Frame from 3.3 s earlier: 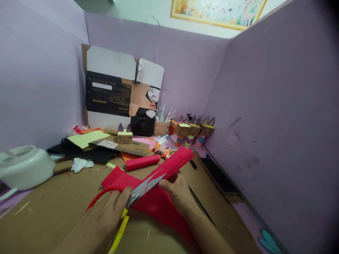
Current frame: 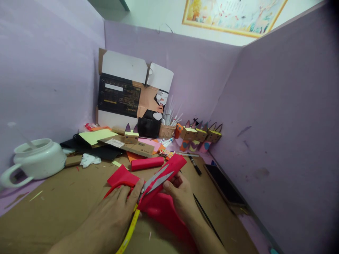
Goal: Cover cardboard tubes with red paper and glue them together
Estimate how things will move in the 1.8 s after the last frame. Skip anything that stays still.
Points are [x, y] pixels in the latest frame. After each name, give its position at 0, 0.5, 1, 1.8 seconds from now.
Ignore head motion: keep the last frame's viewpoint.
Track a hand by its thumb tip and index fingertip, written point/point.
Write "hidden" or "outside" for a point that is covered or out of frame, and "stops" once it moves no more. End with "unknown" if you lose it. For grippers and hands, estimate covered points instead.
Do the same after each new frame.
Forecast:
right hand: [162, 183]/[163, 174] [159, 185]/[163, 177] [158, 185]/[162, 176] [153, 190]/[158, 180]

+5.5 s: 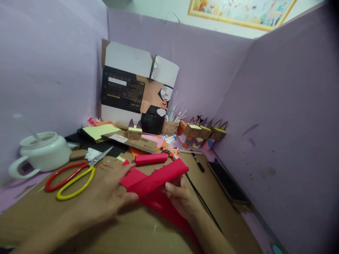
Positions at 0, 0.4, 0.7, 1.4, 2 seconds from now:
cardboard tube wrapped in red paper: [158, 179] [162, 179] [157, 178] [151, 177] [153, 183]
right hand: [166, 186]/[166, 166] [167, 186]/[169, 165] [171, 181]/[171, 166] [170, 170]/[170, 173] [171, 170]/[167, 174]

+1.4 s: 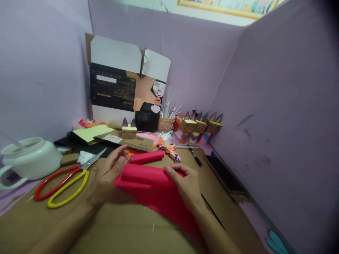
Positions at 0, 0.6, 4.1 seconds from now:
scissors with red and yellow handles: [77, 174] [77, 174] [141, 150]
cardboard tube wrapped in red paper: [147, 177] [149, 183] [160, 166]
left hand: [128, 158]/[130, 148] [143, 166]/[143, 176] [155, 150]/[142, 144]
right hand: [166, 168]/[166, 171] [167, 168]/[163, 172] [157, 180]/[160, 168]

